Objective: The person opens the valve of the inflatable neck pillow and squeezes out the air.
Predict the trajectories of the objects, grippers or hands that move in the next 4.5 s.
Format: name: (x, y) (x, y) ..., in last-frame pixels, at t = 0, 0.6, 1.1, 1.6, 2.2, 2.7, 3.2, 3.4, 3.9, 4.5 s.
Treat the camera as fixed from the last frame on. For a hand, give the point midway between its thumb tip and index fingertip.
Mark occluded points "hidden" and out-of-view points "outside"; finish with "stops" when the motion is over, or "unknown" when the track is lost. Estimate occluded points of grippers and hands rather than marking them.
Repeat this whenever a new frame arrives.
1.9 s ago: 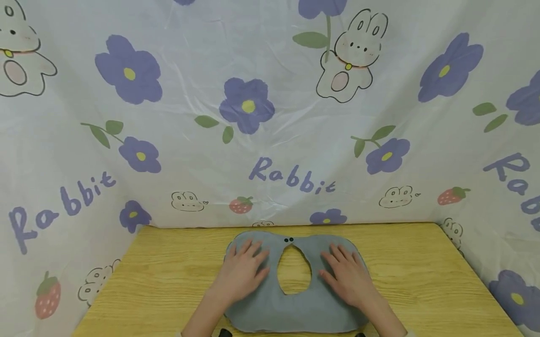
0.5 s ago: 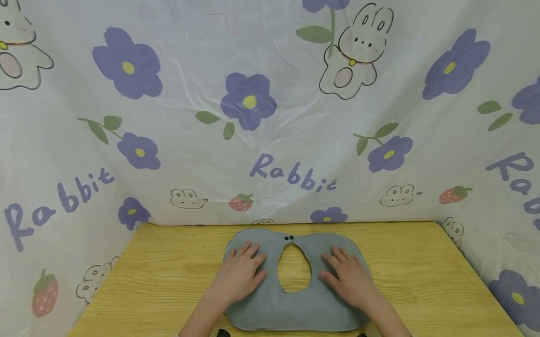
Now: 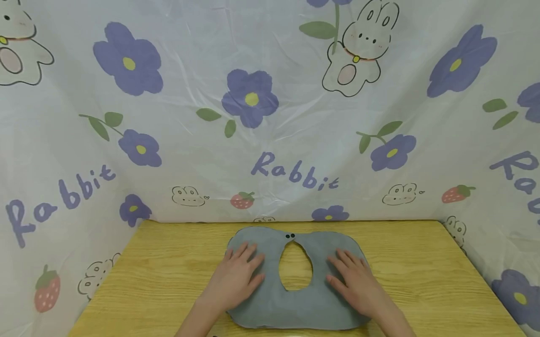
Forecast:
left hand: (258, 264) (257, 268) (255, 269) (255, 267) (255, 278) (255, 282) (255, 283) (255, 283) (258, 286) (259, 297)
right hand: (318, 265) (318, 269) (317, 269) (322, 271) (322, 283) (321, 285) (322, 287) (322, 287) (322, 293) (324, 300)

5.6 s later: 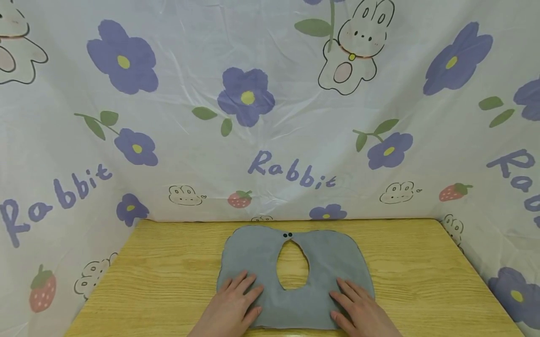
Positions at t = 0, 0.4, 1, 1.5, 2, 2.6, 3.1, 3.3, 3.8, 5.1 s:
left hand: (256, 297) (262, 297) (291, 324) (291, 330) (289, 331) (280, 280) (266, 233) (266, 235) (266, 237) (262, 247)
right hand: (320, 300) (318, 296) (295, 312) (288, 323) (288, 325) (290, 289) (305, 231) (305, 234) (305, 241) (311, 249)

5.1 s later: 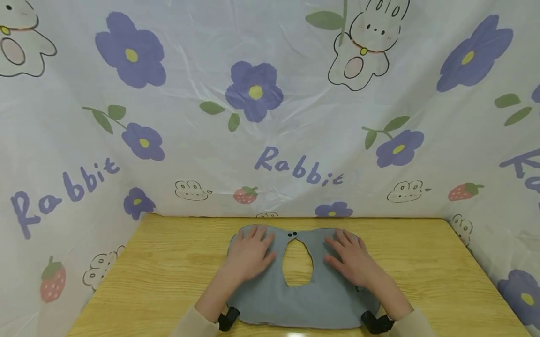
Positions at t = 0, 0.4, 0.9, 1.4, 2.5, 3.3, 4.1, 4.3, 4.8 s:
left hand: (268, 244) (268, 249) (267, 251) (266, 251) (263, 264) (263, 265) (262, 278) stops

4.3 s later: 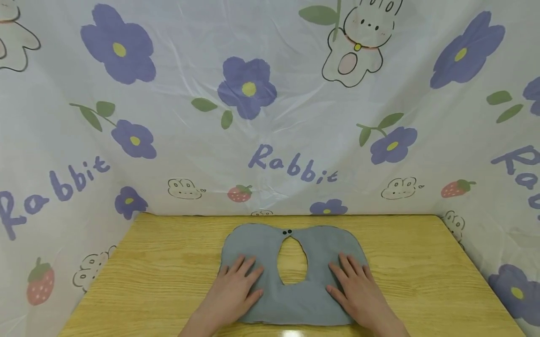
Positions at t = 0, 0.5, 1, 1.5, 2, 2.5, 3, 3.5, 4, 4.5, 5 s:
left hand: (257, 278) (256, 279) (256, 283) (259, 292) (258, 295) (258, 295) (262, 308) (261, 311) (262, 304) (290, 315) (295, 326)
right hand: (320, 272) (320, 273) (321, 274) (321, 282) (321, 283) (321, 281) (316, 291) (316, 299) (316, 297) (293, 305) (289, 317)

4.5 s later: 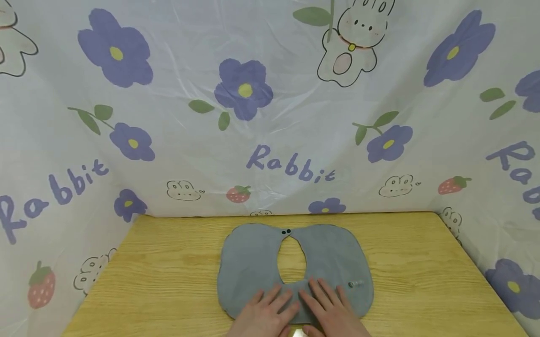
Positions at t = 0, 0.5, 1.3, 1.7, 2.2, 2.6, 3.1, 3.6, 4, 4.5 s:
left hand: (289, 313) (295, 324) (283, 270) (271, 239) (272, 238) (272, 239) (271, 239) (269, 245) (265, 253) (266, 256)
right hand: (293, 303) (289, 315) (305, 266) (306, 241) (303, 240) (303, 240) (304, 239) (309, 246) (310, 252) unknown

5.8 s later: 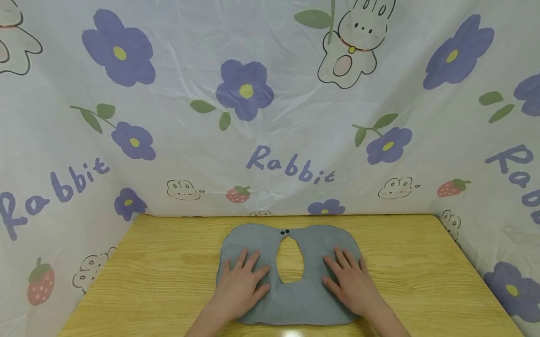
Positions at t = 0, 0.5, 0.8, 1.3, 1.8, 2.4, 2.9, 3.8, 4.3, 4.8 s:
left hand: (264, 276) (262, 278) (262, 278) (264, 287) (265, 292) (264, 294) (272, 303) (283, 320) (284, 320) (272, 264)
right hand: (315, 266) (314, 267) (315, 267) (316, 277) (314, 284) (315, 283) (305, 293) (293, 311) (292, 312) (302, 260)

